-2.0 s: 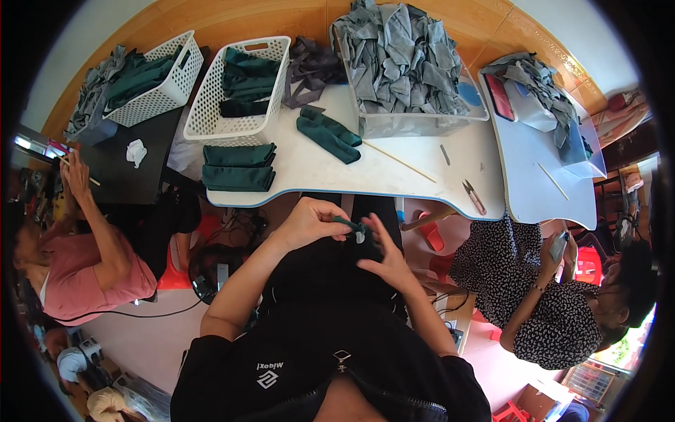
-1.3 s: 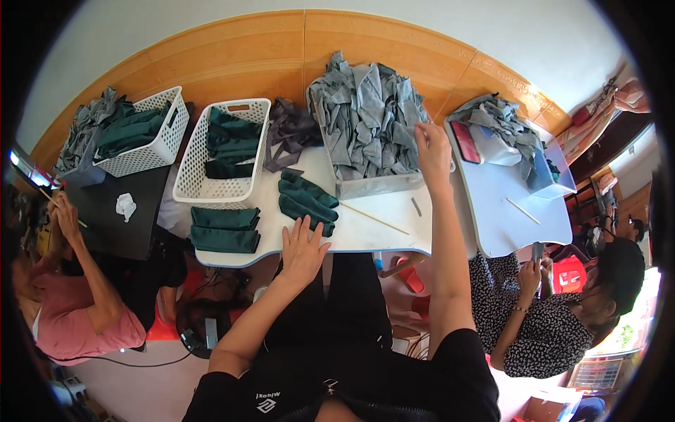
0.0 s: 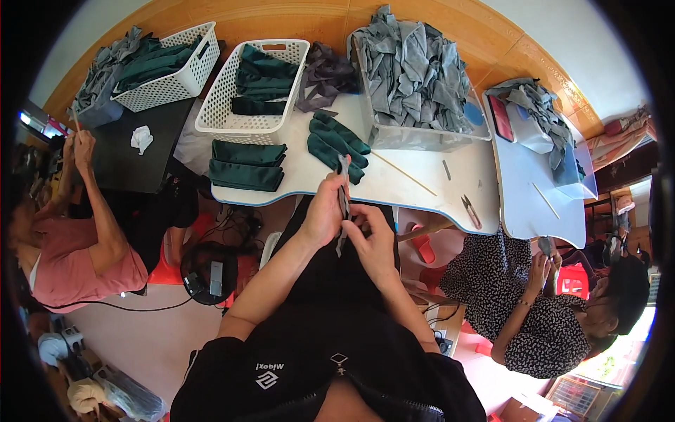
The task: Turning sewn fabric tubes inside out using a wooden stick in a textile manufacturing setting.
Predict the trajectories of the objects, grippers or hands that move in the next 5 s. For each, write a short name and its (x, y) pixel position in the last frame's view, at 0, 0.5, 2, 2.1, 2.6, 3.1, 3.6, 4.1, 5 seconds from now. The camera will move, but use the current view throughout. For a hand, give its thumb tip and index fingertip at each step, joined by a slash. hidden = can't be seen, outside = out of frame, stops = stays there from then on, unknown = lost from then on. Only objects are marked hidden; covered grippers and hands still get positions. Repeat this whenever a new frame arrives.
green fabric tube with grey reverse: (343, 205) (367, 205) (359, 226) (358, 224) (355, 217) (340, 251) (352, 252) (374, 238) (361, 218)
left hand: (332, 191)/(347, 173) (360, 232)/(352, 229) (353, 223)/(356, 226) (359, 230)/(360, 233) (347, 225)/(348, 238) (349, 248)/(343, 253) (344, 247)/(347, 237) (345, 239)/(351, 224) (358, 239)/(356, 237)
right hand: (347, 234)/(353, 220) (358, 234)/(360, 236) (359, 238)/(357, 229) (359, 238)/(359, 228) (354, 232)/(356, 224) (355, 256)/(345, 280) (405, 271)/(374, 252) (397, 241)/(389, 218) (368, 230)/(367, 222)

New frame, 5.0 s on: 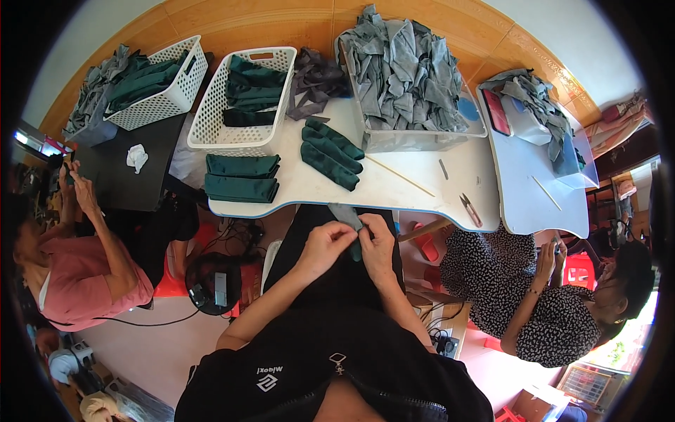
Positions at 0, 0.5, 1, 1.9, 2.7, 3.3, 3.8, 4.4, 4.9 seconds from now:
green fabric tube with grey reverse: (352, 227) (349, 225) (346, 235) (336, 253) (333, 228) (336, 177) (313, 168) stops
grey fabric tube: hidden hidden hidden hidden hidden hidden hidden (416, 37) (404, 78)
left hand: (351, 248)/(349, 246) (350, 238)/(355, 238) (350, 238)/(352, 245) (336, 250)/(333, 259) (322, 241)/(323, 237) (303, 173)/(300, 168) (341, 199)/(336, 167) (331, 212)/(322, 183) (338, 230)/(337, 208)
right hand: (360, 238)/(359, 230) (356, 234)/(354, 228) (347, 244)/(343, 234) (331, 268)/(326, 269) (371, 244)/(362, 237) (368, 215)/(373, 217) (388, 66)/(389, 70) (427, 49)/(421, 51) (426, 65)/(421, 71)

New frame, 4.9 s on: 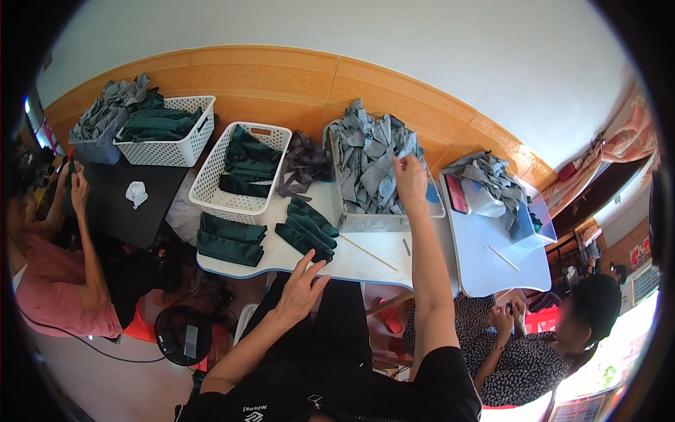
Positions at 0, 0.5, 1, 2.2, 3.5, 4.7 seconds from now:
green fabric tube with grey reverse: hidden (406, 192) (318, 261) (328, 269) (329, 276) (329, 289)
left hand: (325, 287)/(324, 271) (316, 289)/(321, 280) (310, 272)/(314, 267) (316, 270)/(317, 266) (331, 286)/(330, 279) (329, 302)/(332, 294)
right hand: (396, 166)/(392, 171) (402, 213)/(397, 219) (321, 288)/(320, 284) (334, 281)/(334, 278) (330, 292)/(327, 281) (354, 289)/(332, 296)

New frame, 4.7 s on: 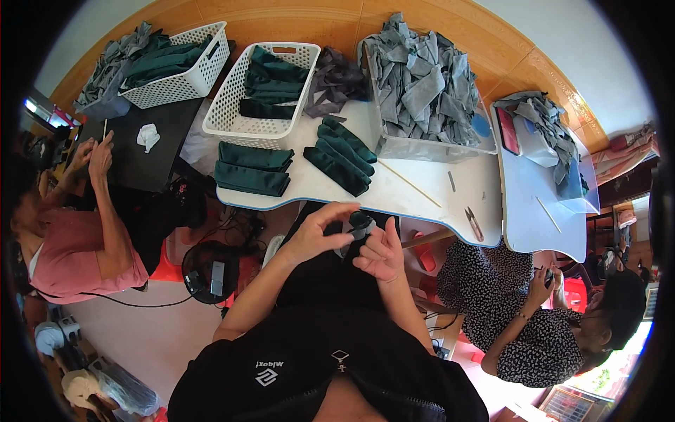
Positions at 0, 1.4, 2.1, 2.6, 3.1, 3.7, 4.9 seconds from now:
green fabric tube with grey reverse: (356, 229) (359, 219) (351, 219) (350, 222) (353, 218) (340, 238) (375, 229)
left hand: (356, 246)/(360, 235) (348, 232)/(350, 229) (349, 230)/(354, 228) (345, 226)/(351, 228) (353, 234)/(358, 232) (342, 222)/(333, 236) (359, 225)/(360, 218)
right hand: (388, 229)/(360, 238) (351, 236)/(357, 234) (355, 240)/(354, 234) (353, 236)/(354, 228) (355, 235)/(355, 225) (333, 257)/(332, 257) (368, 257)/(363, 243)

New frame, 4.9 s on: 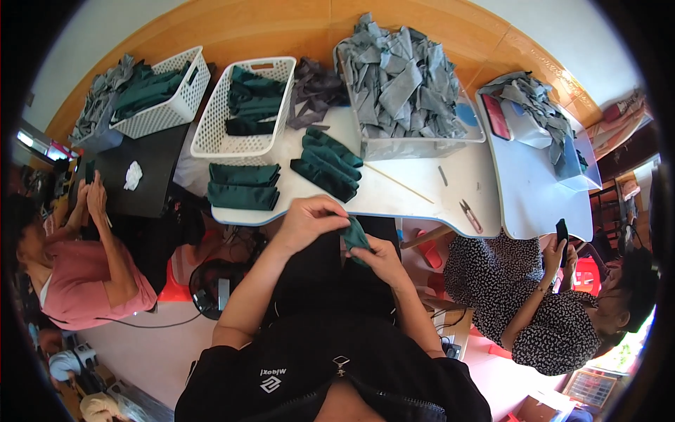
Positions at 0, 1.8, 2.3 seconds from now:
green fabric tube with grey reverse: (354, 235) (297, 180) (297, 180)
grey fabric tube: (401, 89) (349, 205) (342, 206)
left hand: (335, 232)/(336, 225) (316, 231)/(309, 228) (334, 237)/(336, 238)
right hand: (351, 263)/(346, 249) (330, 235)/(333, 235) (340, 234)/(344, 233)

